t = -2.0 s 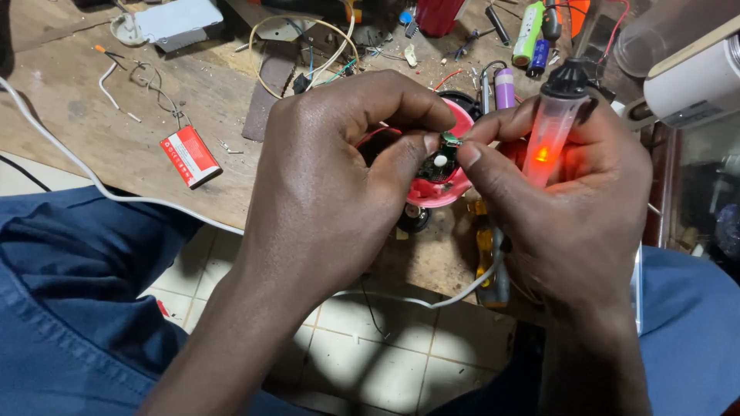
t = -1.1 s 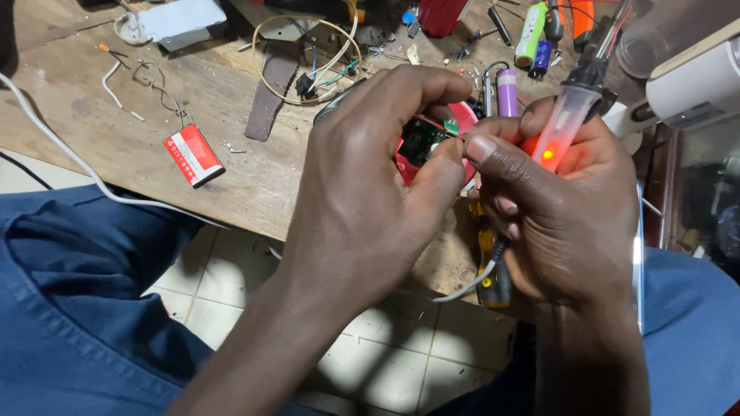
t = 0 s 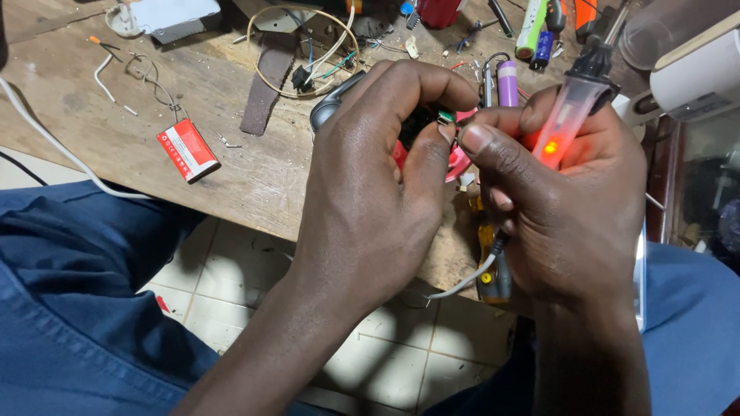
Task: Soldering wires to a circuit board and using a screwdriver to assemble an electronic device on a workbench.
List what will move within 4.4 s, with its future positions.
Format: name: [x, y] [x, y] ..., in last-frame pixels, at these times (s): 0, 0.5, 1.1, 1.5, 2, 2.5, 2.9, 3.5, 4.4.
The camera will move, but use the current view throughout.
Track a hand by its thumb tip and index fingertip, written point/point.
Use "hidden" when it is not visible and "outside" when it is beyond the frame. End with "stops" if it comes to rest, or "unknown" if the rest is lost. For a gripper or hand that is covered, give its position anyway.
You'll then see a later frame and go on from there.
soldering iron with glowing translucent handle: [591, 74] [593, 72] [589, 78] [608, 126] [545, 277] [528, 271] [512, 271] [505, 271] [496, 278]
green circuit board: [432, 120] [432, 119] [431, 123] [409, 106] [401, 99] [402, 103] [403, 106] [414, 112] [428, 112]
round pink plastic housing: [453, 156] [457, 153] [456, 152] [446, 123] [439, 118] [438, 124] [437, 127] [444, 129] [447, 127]
left hand: [433, 136]/[467, 103] [432, 132]/[461, 96] [437, 135]/[461, 101] [420, 121]/[440, 80] [411, 110]/[429, 78] [411, 115]/[433, 80] [411, 116]/[434, 79] [419, 124]/[444, 89] [425, 131]/[450, 85]
right hand: [466, 133]/[526, 134] [471, 131]/[518, 142] [478, 128]/[496, 128] [611, 161]/[543, 151] [527, 301]/[533, 290] [526, 293]/[520, 265] [504, 291]/[513, 262] [500, 290]/[506, 263] [488, 295]/[496, 272]

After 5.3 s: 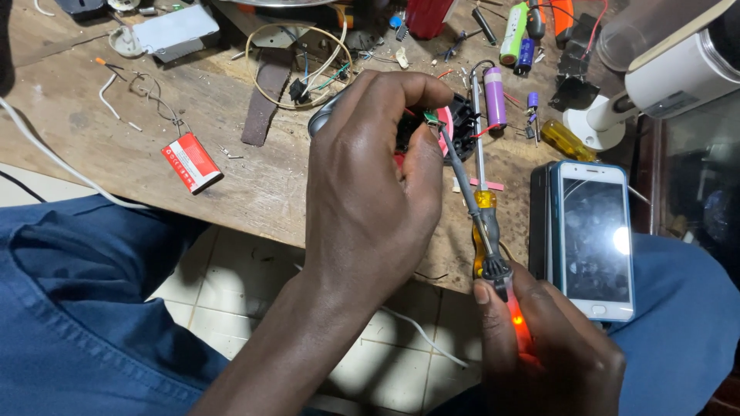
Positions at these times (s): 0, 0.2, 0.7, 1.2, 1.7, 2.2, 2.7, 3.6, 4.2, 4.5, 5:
green circuit board: [421, 120] [408, 120] [403, 118] [413, 121] [432, 125] [436, 126] [442, 126] [422, 122] [432, 124] stops
left hand: [422, 133]/[441, 94] [411, 130]/[428, 92] [410, 128]/[427, 93] [410, 135]/[435, 97] [422, 139]/[448, 109] [424, 142]/[453, 109] [429, 134]/[455, 108] [415, 137]/[441, 100] [428, 137]/[450, 100] [422, 146]/[450, 112] [418, 145]/[448, 118]
right hand: [488, 289]/[502, 271] [492, 291]/[502, 272] [491, 288]/[495, 274] [491, 290]/[496, 277] [485, 303]/[496, 340] [489, 303]/[495, 356] [480, 298]/[482, 363] [477, 296]/[479, 364] [481, 296]/[472, 347] [488, 301]/[491, 357] [481, 297]/[488, 303]

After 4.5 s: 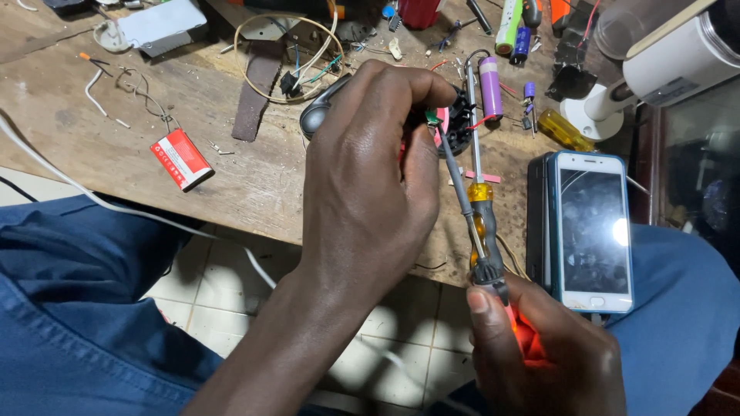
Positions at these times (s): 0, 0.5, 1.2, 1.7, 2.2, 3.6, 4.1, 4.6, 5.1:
soldering iron with glowing translucent handle: [488, 273] [485, 270] [483, 271] [480, 269] [490, 266] [517, 80] [542, 85] [546, 92] [538, 101]
green circuit board: [428, 118] [425, 118] [410, 114] [395, 108] [394, 106] [436, 103] [432, 98] [424, 96] [431, 98]
round pink plastic housing: [442, 124] [437, 125] [431, 121] [420, 117] [424, 115] [427, 97] [417, 123] [416, 117] [433, 118]
thin red wire: hidden hidden hidden hidden hidden [408, 140] [432, 155] [426, 149] [441, 170]
left hand: [414, 136]/[442, 100] [410, 135]/[440, 106] [406, 126]/[432, 94] [398, 117]/[421, 83] [399, 119]/[418, 81] [443, 140]/[433, 136] [436, 159]/[433, 149] [457, 157]/[428, 153] [436, 171]/[438, 173]
right hand: [485, 295]/[488, 351] [477, 291]/[486, 296] [479, 295]/[480, 345] [472, 294]/[472, 326] [480, 288]/[479, 345] [455, 121]/[478, 116] [483, 129]/[491, 116] [477, 135]/[486, 122] [480, 143]/[499, 131]

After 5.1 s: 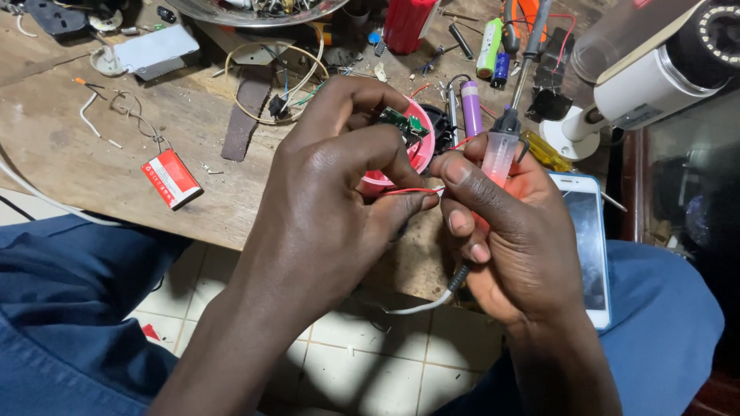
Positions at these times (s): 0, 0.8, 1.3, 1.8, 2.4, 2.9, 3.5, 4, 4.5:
soldering iron with glowing translucent handle: [506, 126] [505, 132] [555, 123] [534, 132] [478, 139] [481, 140] [472, 148] [470, 147] [471, 140]
green circuit board: [402, 125] [383, 112] [388, 127] [390, 145] [418, 160] [414, 156] [389, 187] [394, 169] [390, 168]
round pink plastic housing: [405, 143] [389, 135] [389, 143] [393, 127] [407, 121] [401, 120] [373, 159] [375, 199] [349, 157]
thin red wire: [416, 191] [414, 166] [479, 171] [445, 233] [432, 248] [438, 250] [430, 270] stops
left hand: [410, 192]/[409, 195] [427, 170]/[402, 172] [459, 190]/[406, 137] [395, 161]/[373, 135] [377, 146]/[390, 152] [399, 173]/[401, 148] [383, 167]/[388, 142] [375, 155]/[394, 133] [394, 193]/[408, 144]
right hand: [453, 164]/[473, 152] [455, 172]/[459, 160] [497, 166]/[511, 145] [481, 178]/[487, 149] [433, 178]/[435, 160] [440, 175]/[443, 163] [423, 186]/[429, 176] [421, 186]/[429, 179] [426, 177]/[429, 170]

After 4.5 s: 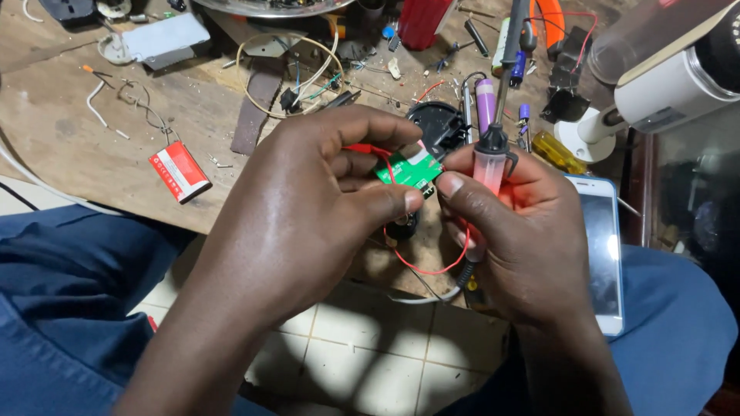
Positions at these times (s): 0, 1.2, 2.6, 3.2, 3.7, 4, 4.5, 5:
soldering iron with glowing translucent handle: [493, 142] [506, 148] [532, 161] [527, 164] [514, 156] [512, 151] [509, 151] [502, 158]
green circuit board: [409, 169] [414, 178] [450, 153] [455, 140] [438, 139] [415, 129] stops
round pink plastic housing: [368, 156] hidden [417, 177] [429, 183] [386, 158] [366, 155] [366, 158] [373, 157]
thin red wire: [445, 269] [456, 284] [474, 268] [468, 269] [466, 263] [459, 254] stops
left hand: [414, 195]/[428, 145] [413, 197]/[435, 146] [410, 174]/[423, 137] [418, 161]/[425, 113] [432, 161]/[442, 114] [428, 143]/[411, 128] [422, 139]/[414, 120] [430, 152]/[424, 128]
right hand: [444, 179]/[447, 172] [451, 198]/[457, 173] [482, 184]/[479, 186] [469, 183]/[478, 183] [459, 179]/[469, 173] [448, 170]/[447, 163] [453, 166]/[455, 174] [454, 162]/[451, 169]

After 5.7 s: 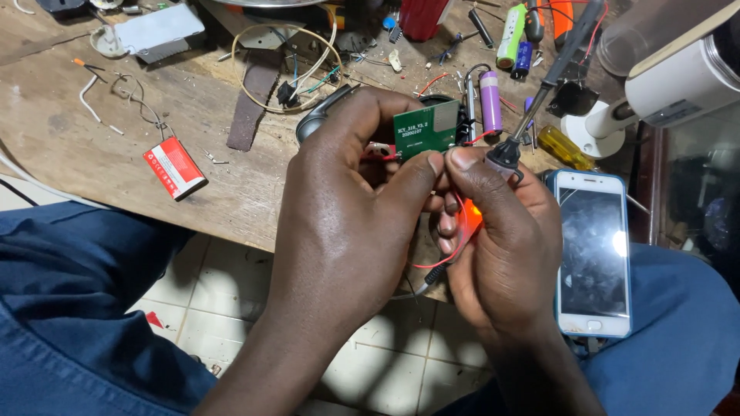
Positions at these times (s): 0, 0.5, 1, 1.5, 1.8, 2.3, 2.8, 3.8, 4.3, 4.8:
soldering iron with glowing translucent handle: [504, 155] [522, 144] [515, 148] [519, 145] [519, 143] [518, 141] [518, 140] [517, 136] [520, 142] [527, 160]
green circuit board: [425, 131] [430, 135] [431, 135] [443, 132] [445, 130] [448, 129] [443, 129] [446, 130] [434, 129] [416, 118]
round pink plastic housing: [379, 150] [389, 155] [388, 152] [395, 143] [399, 137] [406, 128] [396, 123] [405, 121] [392, 120] [371, 110]
thin red wire: [458, 248] [451, 234] [442, 223] [446, 174] [439, 167] [451, 165] [445, 164] [397, 176] [394, 174] [376, 167]
left hand: [430, 157]/[433, 124] [446, 179]/[448, 141] [459, 162]/[443, 128] [437, 197]/[453, 121] [438, 178]/[454, 125] [431, 157]/[432, 104] [417, 169]/[421, 88] [434, 162]/[439, 90] [428, 160]/[435, 95] [411, 149]/[414, 91]
right hand: [460, 156]/[458, 169] [463, 155]/[467, 157] [460, 157]/[465, 162] [472, 159]/[467, 158] [471, 158]/[470, 158] [469, 157]/[469, 164] [470, 158]/[468, 163] [474, 160]/[473, 157] [470, 163]/[467, 167] [513, 186]/[476, 149]

